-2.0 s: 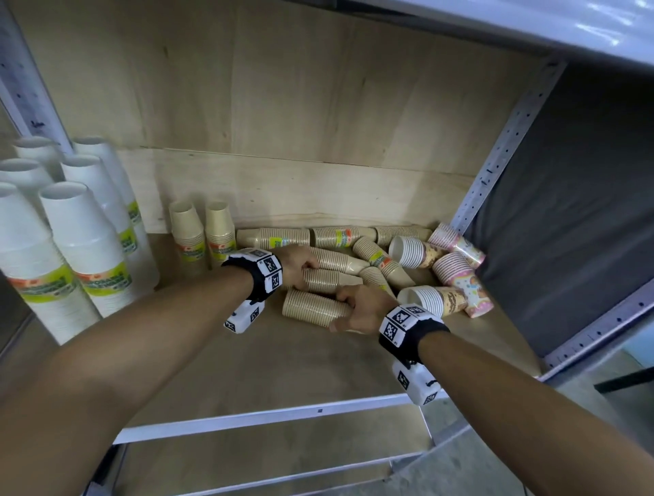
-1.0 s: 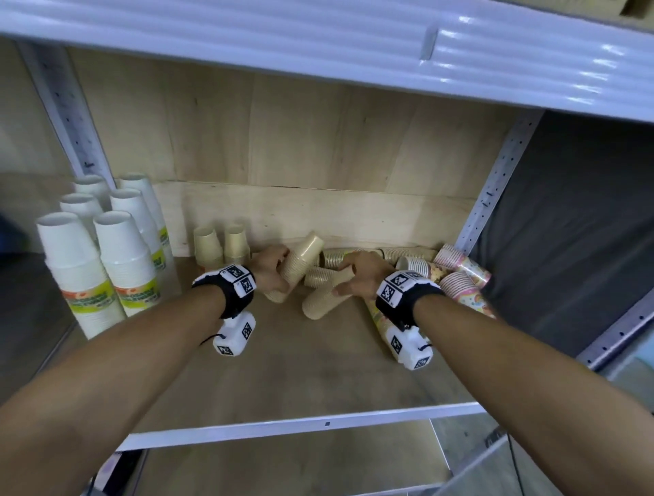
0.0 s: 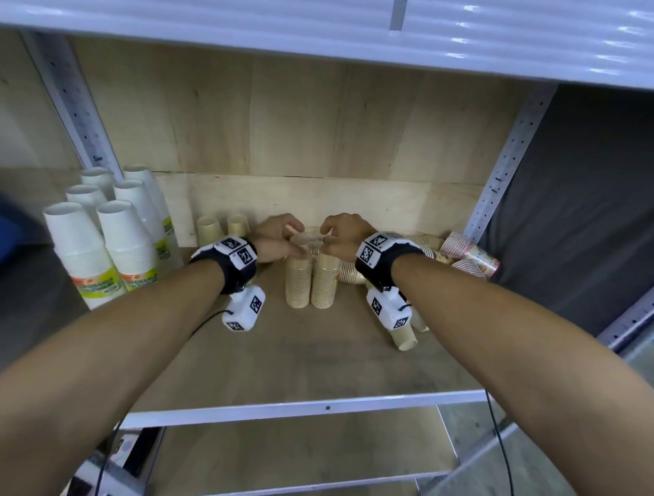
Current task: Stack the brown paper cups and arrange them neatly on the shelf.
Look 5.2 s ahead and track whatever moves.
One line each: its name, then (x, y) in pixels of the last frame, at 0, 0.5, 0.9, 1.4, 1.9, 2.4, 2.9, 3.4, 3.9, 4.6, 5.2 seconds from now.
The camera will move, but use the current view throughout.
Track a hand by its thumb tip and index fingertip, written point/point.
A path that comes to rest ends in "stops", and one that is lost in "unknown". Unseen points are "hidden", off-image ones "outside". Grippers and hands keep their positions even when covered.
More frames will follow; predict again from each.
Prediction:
brown paper cup stack: (298, 279) (299, 279) (300, 281) (300, 279) (302, 277) (304, 277) (305, 277) (283, 277) (220, 270) (211, 250) (211, 250)
brown paper cup stack: (325, 280) (326, 280) (328, 281) (329, 280) (329, 279) (330, 279) (330, 279) (319, 277) (253, 269) (239, 245) (239, 245)
left hand: (308, 257)/(305, 234) (311, 249)/(313, 232) (308, 248)/(310, 229) (307, 248)/(309, 231) (310, 242)/(306, 231) (313, 243)/(308, 229) (313, 248)/(310, 232) (288, 245)/(289, 234) (225, 232)/(225, 226) (220, 222)/(221, 212) (323, 228)/(326, 213)
right hand: (323, 248)/(321, 235) (314, 245)/(325, 234) (317, 244)/(325, 235) (319, 244)/(327, 238) (319, 243)/(326, 236) (318, 244)/(327, 238) (318, 244)/(326, 236) (304, 247)/(318, 232) (245, 242)/(259, 231) (230, 233)/(250, 229) (369, 236)/(381, 235)

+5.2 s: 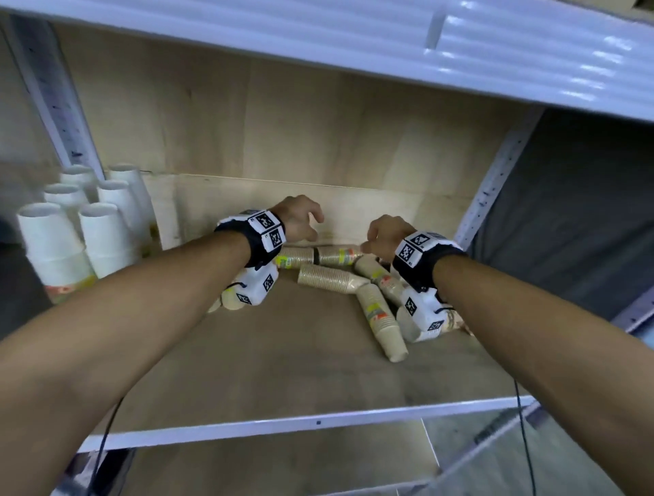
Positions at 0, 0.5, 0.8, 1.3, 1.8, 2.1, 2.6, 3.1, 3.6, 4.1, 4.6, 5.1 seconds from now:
brown paper cup stack: (332, 279) (346, 282) (344, 281) (342, 285) (332, 269) (323, 272) (302, 279) stops
brown paper cup stack: (381, 321) (381, 317) (377, 311) (378, 311) (374, 291) (361, 285) (329, 283) stops
left hand: (318, 237)/(321, 222) (343, 282)/(348, 262) (338, 292)/(345, 266) (330, 295)/(340, 268) (330, 286)/(332, 252) (327, 285)/(320, 252) (308, 293)/(311, 261) (308, 265)/(309, 242) (320, 248)/(313, 239) (312, 248)/(313, 239) (314, 247)/(309, 238) (314, 247)/(305, 238)
right hand: (364, 246)/(375, 245) (373, 313)/(386, 306) (379, 325)/(389, 309) (378, 339)/(394, 315) (382, 295)/(387, 287) (371, 275)/(373, 259) (327, 267)/(331, 248) (328, 249)/(336, 242) (329, 252)/(329, 247) (328, 255)/(321, 250) (329, 257)/(320, 253) (328, 251)/(325, 247)

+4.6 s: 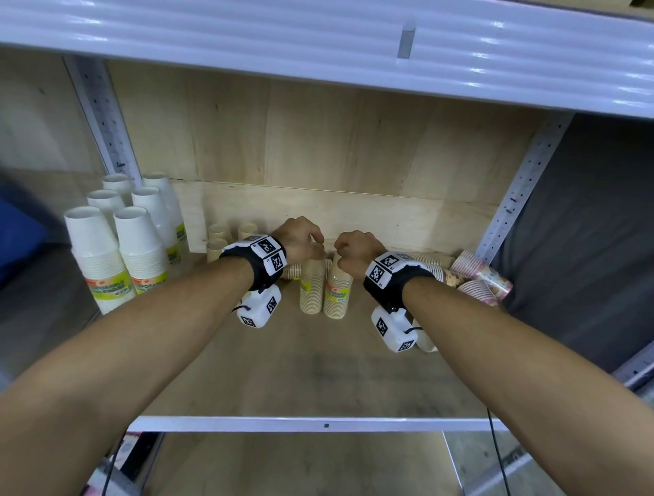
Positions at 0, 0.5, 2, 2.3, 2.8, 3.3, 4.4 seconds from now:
brown paper cup stack: (312, 283) (312, 283) (256, 297) (227, 300) (214, 302) (222, 277) (222, 277)
brown paper cup stack: (338, 289) (339, 289) (290, 297) (263, 301) (247, 302) (253, 270) (253, 270)
brown paper cup stack: (291, 272) (291, 272) (291, 272) (291, 272) (291, 272) (291, 272) (304, 263)
left hand: (327, 251)/(323, 243) (327, 251)/(320, 243) (259, 265)/(269, 258) (228, 266)/(236, 259) (221, 264)/(222, 251) (254, 226)/(254, 217) (313, 267)/(311, 249)
right hand: (342, 262)/(334, 257) (341, 256)/(339, 252) (289, 265)/(289, 257) (260, 271)/(262, 261) (243, 271)/(245, 260) (286, 223)/(295, 217) (400, 289)/(410, 281)

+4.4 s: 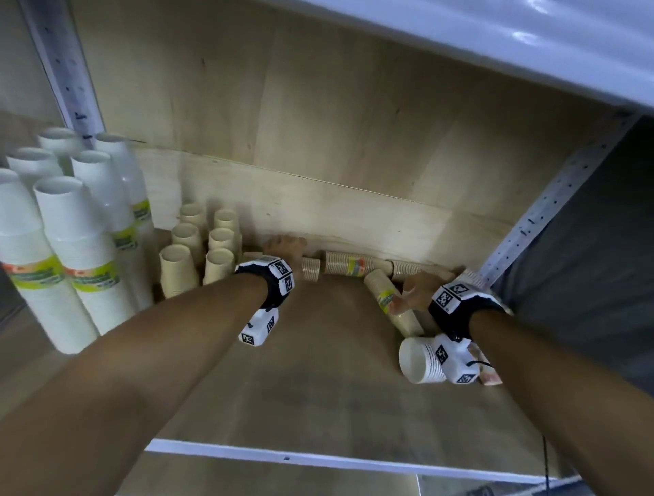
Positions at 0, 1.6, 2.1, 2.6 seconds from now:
brown paper cup stack: (286, 266) hidden (310, 302) (312, 308)
brown paper cup stack: (393, 304) (390, 296) (369, 310) (351, 318)
right hand: (391, 306)/(404, 297) (396, 299)/(407, 289) (374, 289)/(383, 277) (348, 286)/(355, 269)

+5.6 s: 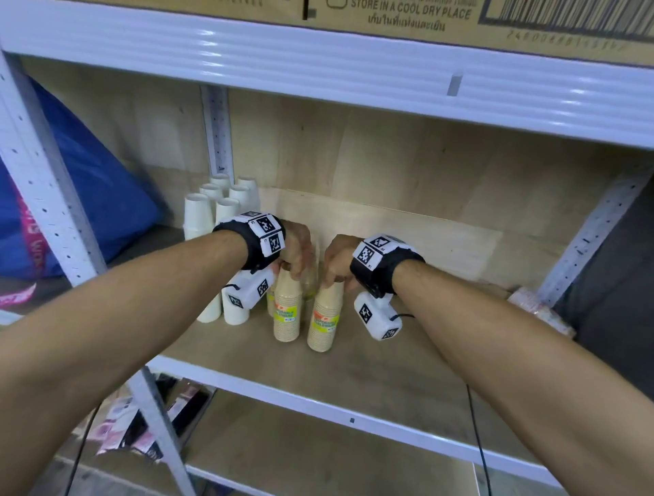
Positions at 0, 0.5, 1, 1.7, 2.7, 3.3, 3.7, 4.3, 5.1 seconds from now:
brown paper cup stack: (288, 305) (272, 301) (271, 300) (272, 287) stops
brown paper cup stack: (326, 315) (301, 306) (299, 303) (296, 285) stops
brown paper cup stack: (412, 270) (412, 270) (412, 270) (412, 270) (422, 273) (424, 280) (421, 278) (406, 256) (393, 284)
brown paper cup stack: (454, 283) (454, 283) (454, 283) (454, 283) (473, 289) (472, 296) (472, 288) (454, 265) (415, 297)
left hand: (293, 275)/(298, 269) (280, 276)/(285, 268) (274, 269)/(274, 265) (385, 240)/(384, 232) (412, 280)/(411, 267) (401, 289)/(406, 272) (400, 291)/(407, 275) (395, 277)/(392, 254) (388, 309)/(384, 279)
right hand: (320, 289)/(329, 279) (292, 288)/(301, 274) (291, 265)/(303, 261) (421, 254)/(438, 247) (486, 291)/(489, 286) (492, 300)/(484, 289) (488, 300)/(485, 287) (461, 265)/(462, 246) (414, 283)/(420, 262)

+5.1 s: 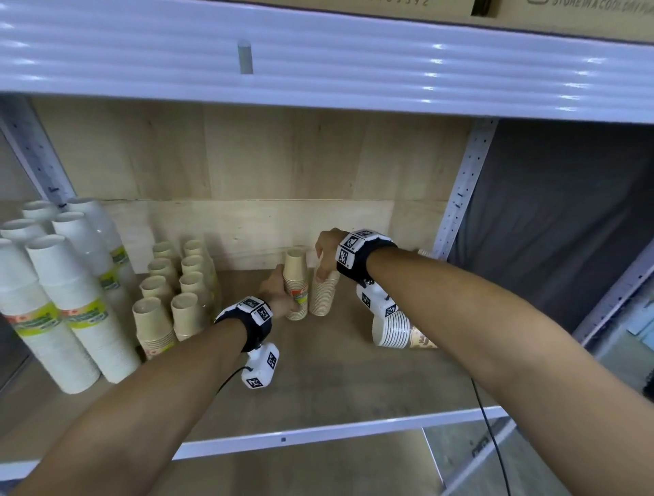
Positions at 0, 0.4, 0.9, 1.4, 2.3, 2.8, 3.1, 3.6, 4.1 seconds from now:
brown paper cup stack: (296, 283) (297, 285) (294, 292) (294, 293) (288, 301) (238, 334) (191, 358) (140, 380) (140, 386)
brown paper cup stack: (324, 288) (321, 290) (321, 292) (320, 292) (315, 299) (275, 336) (235, 363) (186, 382) (180, 382)
left hand: (301, 308)/(292, 276) (306, 299)/(296, 271) (304, 259)/(306, 249) (302, 263)/(306, 250) (288, 274)/(296, 261) (234, 295)/(245, 285) (183, 311)/(197, 298) (137, 346)/(154, 328) (138, 352)/(152, 334)
right hand: (319, 275)/(322, 251) (317, 275)/(320, 261) (318, 263)/(327, 256) (311, 265)/(329, 257) (304, 274)/(313, 262) (264, 299)/(275, 286) (223, 322)/(238, 304) (167, 351)/(192, 326) (155, 355)/(181, 329)

